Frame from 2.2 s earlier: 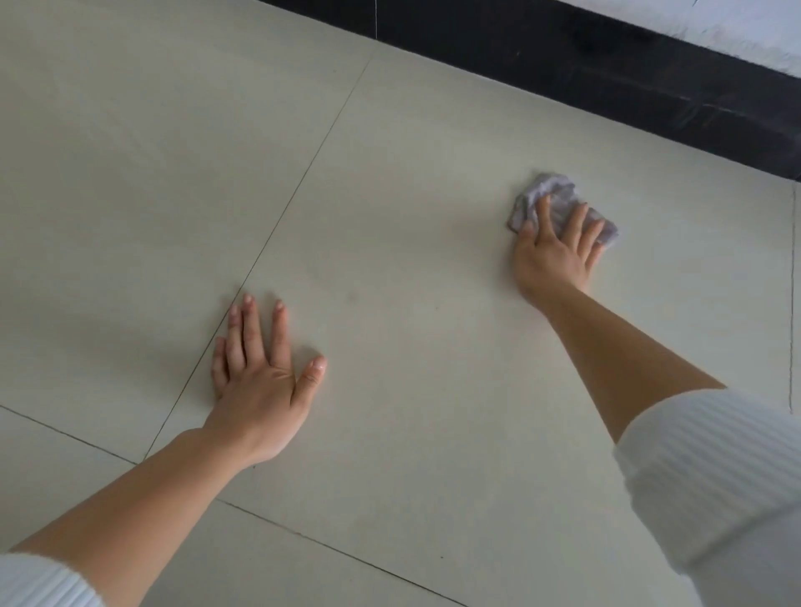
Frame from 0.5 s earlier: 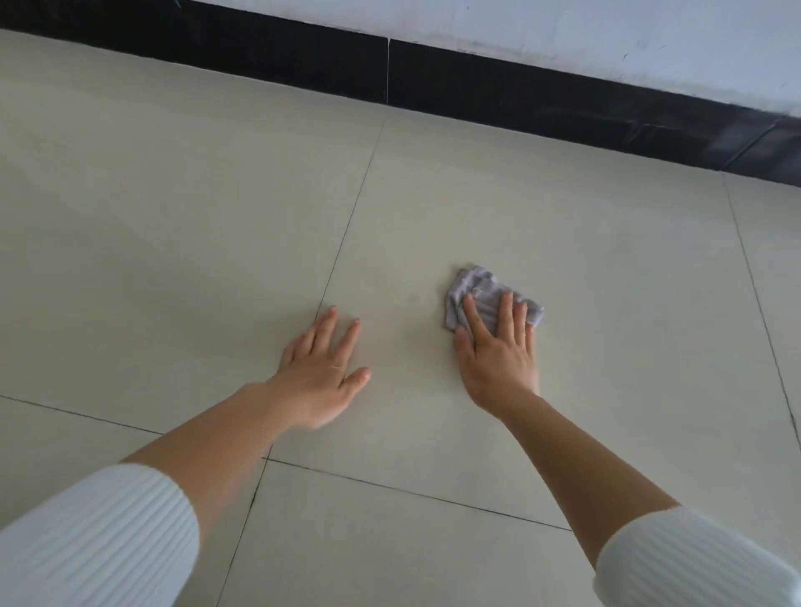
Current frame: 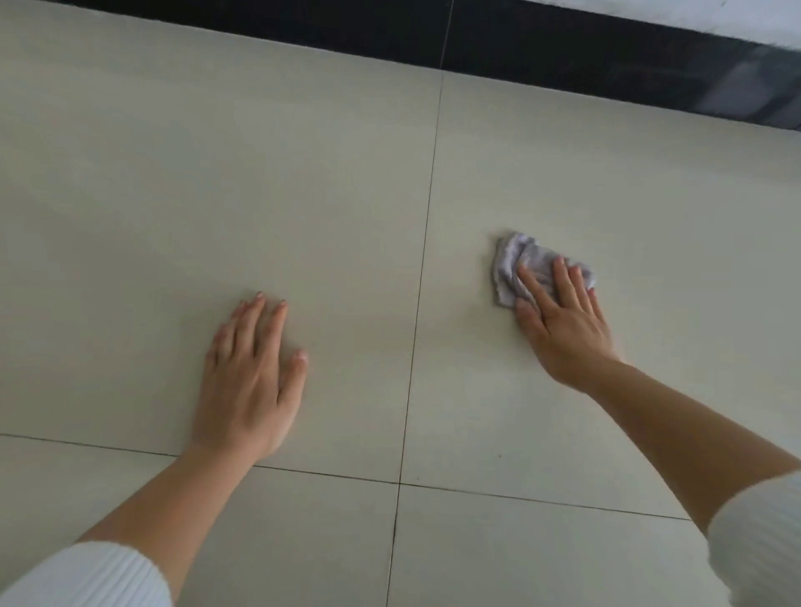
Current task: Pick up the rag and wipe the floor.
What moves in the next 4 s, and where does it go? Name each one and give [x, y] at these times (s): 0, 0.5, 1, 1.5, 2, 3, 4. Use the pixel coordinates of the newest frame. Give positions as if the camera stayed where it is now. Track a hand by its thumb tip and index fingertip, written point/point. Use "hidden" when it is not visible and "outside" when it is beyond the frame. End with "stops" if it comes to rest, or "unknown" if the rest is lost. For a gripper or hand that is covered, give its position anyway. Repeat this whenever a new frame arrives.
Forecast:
gray cloth rag: [539, 273] [347, 351] [639, 461] [289, 525] [364, 424] [420, 360] [365, 290]
left hand: [298, 350]/[280, 311] [297, 353]/[275, 312] [301, 354]/[278, 309] [290, 378]/[279, 319] [144, 503]/[112, 435] [84, 569]/[61, 473] [36, 412]/outside
right hand: [519, 299]/[521, 259] [333, 393]/[321, 346] [600, 476]/[629, 439] [263, 591]/[261, 527] [353, 466]/[342, 410] [392, 393]/[408, 339] [337, 315]/[353, 276]

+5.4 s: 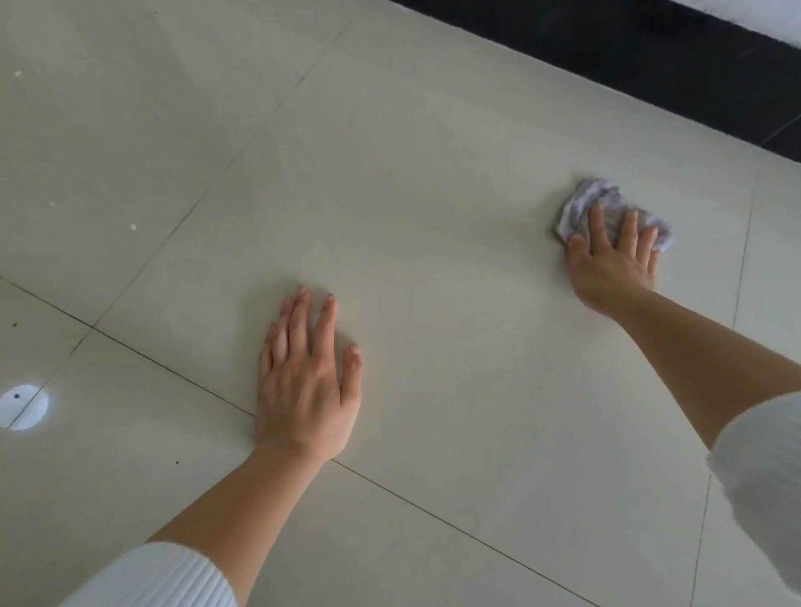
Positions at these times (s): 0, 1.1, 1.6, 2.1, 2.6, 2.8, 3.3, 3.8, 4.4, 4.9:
gray cloth rag: [609, 218] [408, 332] [644, 370] [385, 539] [426, 353] [296, 405] [348, 467] outside [449, 536] outside
left hand: [347, 346]/[323, 300] [340, 345]/[318, 299] [356, 417]/[331, 350] [304, 570]/[282, 473] [160, 550]/[157, 479] [147, 550]/[158, 481] [146, 532]/[157, 477] [175, 527]/[151, 479] outside/[287, 529] outside/[363, 563]
right hand: [575, 231]/[594, 200] [407, 375]/[391, 323] [607, 394]/[627, 349] outside/[369, 550] [389, 386]/[402, 332] [268, 459]/[268, 395] [365, 521]/[343, 466] outside [433, 601]/[429, 527] outside

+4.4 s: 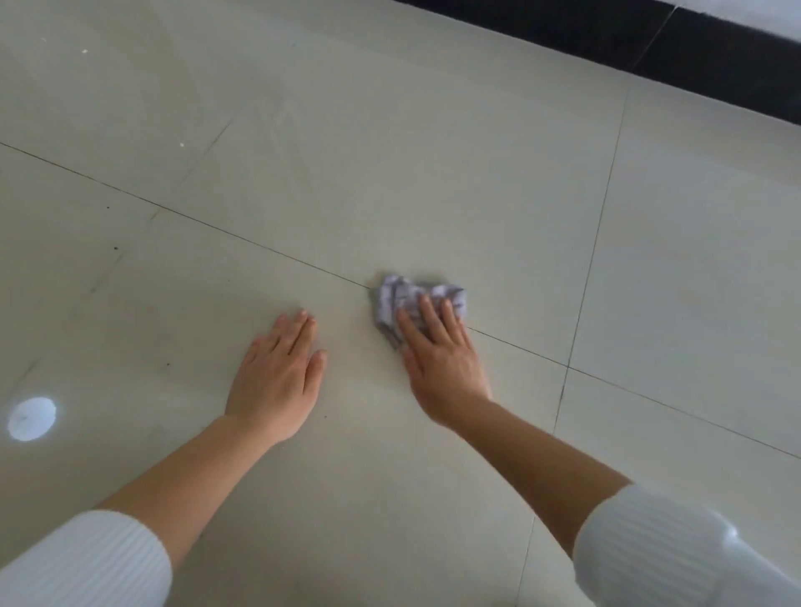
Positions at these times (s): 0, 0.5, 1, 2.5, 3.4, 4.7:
gray cloth rag: [417, 307] [545, 380] [527, 435] [498, 363] hidden hidden
left hand: [323, 350]/[310, 314] [385, 378]/[361, 326] [383, 396]/[354, 342] [369, 363]/[352, 319] unknown
right hand: [409, 343]/[405, 308] [547, 419]/[538, 372] [516, 482]/[508, 429] [507, 345]/[515, 350] unknown

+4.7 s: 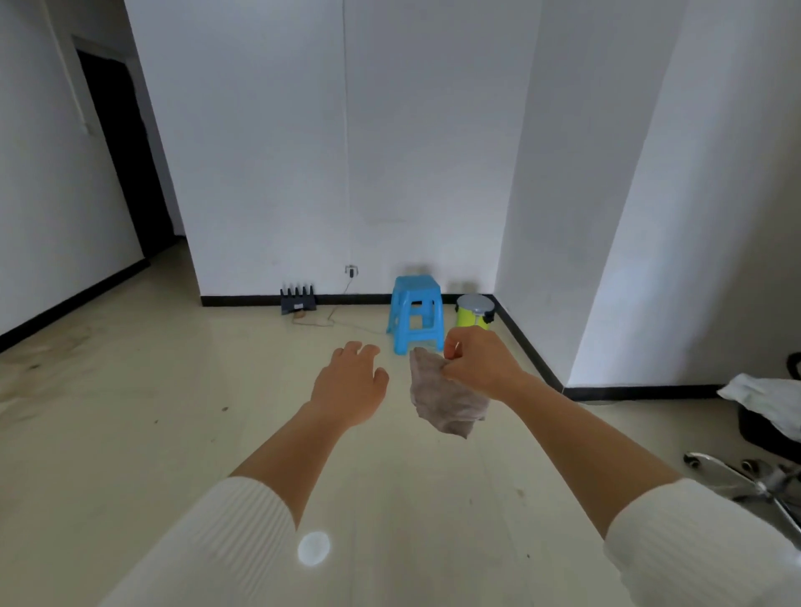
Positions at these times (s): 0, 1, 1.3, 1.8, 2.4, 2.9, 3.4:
gray cloth rag: [444, 394] [422, 238] [427, 230] [436, 226] [425, 238] [421, 260] [416, 277]
left hand: [378, 363]/[375, 341] [391, 231]/[388, 221] [403, 224]/[400, 215] [415, 223]/[410, 216] [409, 240]/[406, 237] [406, 266]/[402, 265] [405, 277]/[402, 275]
right hand: [450, 361]/[447, 360] [424, 228]/[421, 227] [429, 220]/[425, 219] [437, 221]/[436, 220] [423, 236]/[425, 236] [420, 260]/[421, 258] [422, 277]/[423, 276]

